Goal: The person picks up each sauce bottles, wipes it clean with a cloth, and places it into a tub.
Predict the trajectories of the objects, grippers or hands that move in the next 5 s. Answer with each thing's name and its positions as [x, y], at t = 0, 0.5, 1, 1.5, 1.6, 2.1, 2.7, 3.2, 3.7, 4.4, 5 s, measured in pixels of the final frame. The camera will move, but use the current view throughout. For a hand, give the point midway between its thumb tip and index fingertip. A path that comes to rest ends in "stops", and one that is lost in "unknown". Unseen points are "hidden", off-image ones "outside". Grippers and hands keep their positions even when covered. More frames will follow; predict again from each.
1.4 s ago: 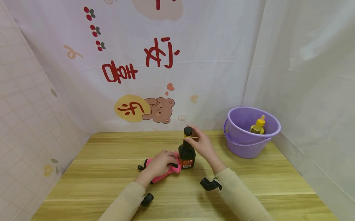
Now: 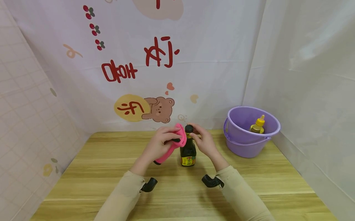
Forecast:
pink cloth with black trim: [172, 147] [177, 150] [174, 157] [171, 161] [171, 162] [168, 166] [167, 168] [168, 147] [176, 147] [175, 156] [171, 162]
left hand: [178, 140] [183, 143] [180, 150] [177, 155] [176, 156] [175, 160] [174, 161] [173, 139] [180, 139] [180, 149] [177, 156]

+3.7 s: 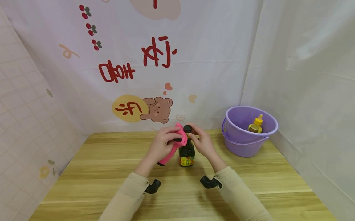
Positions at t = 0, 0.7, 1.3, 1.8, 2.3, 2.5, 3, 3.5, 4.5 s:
pink cloth with black trim: [175, 147] [173, 157] [170, 162] [168, 166] [166, 170] [166, 171] [165, 169] [165, 163] [171, 148]
left hand: [179, 139] [179, 149] [175, 156] [174, 161] [174, 164] [174, 164] [171, 163] [169, 155] [177, 140]

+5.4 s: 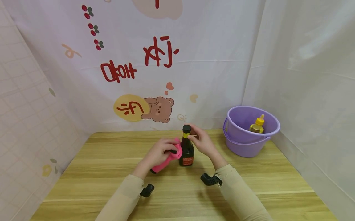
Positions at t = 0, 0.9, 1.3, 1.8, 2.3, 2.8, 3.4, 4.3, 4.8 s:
pink cloth with black trim: [169, 158] [166, 163] [165, 166] [165, 163] [172, 146] [174, 151] [170, 158] [167, 162] [166, 165]
left hand: [174, 152] [173, 159] [173, 161] [170, 155] [177, 139] [178, 144] [175, 151] [172, 156] [172, 160]

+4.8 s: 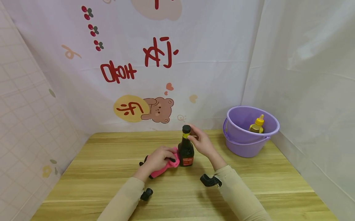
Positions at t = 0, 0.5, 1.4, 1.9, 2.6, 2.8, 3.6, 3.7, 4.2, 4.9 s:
dark sauce bottle with black cap: [186, 150] [186, 149] [186, 149] [186, 149] [188, 150] [190, 150] [211, 129] [215, 124] [238, 106] [251, 102]
pink cloth with black trim: [166, 166] [165, 167] [160, 164] [159, 164] [158, 165] [158, 166] [160, 169] [159, 169] [154, 172] [153, 172]
left hand: [172, 161] [172, 162] [166, 157] [163, 157] [163, 159] [163, 159] [167, 164] [167, 164] [161, 167] [160, 168]
right hand: [187, 131] [187, 131] [184, 130] [185, 130] [187, 131] [191, 131] [217, 107] [222, 101] [248, 79] [262, 77]

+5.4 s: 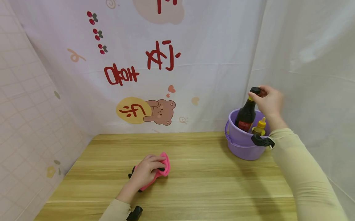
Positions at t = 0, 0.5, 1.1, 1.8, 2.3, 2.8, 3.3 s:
dark sauce bottle with black cap: [247, 114] [243, 120] [241, 124] stops
right hand: [255, 91] [249, 102] [246, 109] [244, 113] [243, 115] [243, 114] [242, 111]

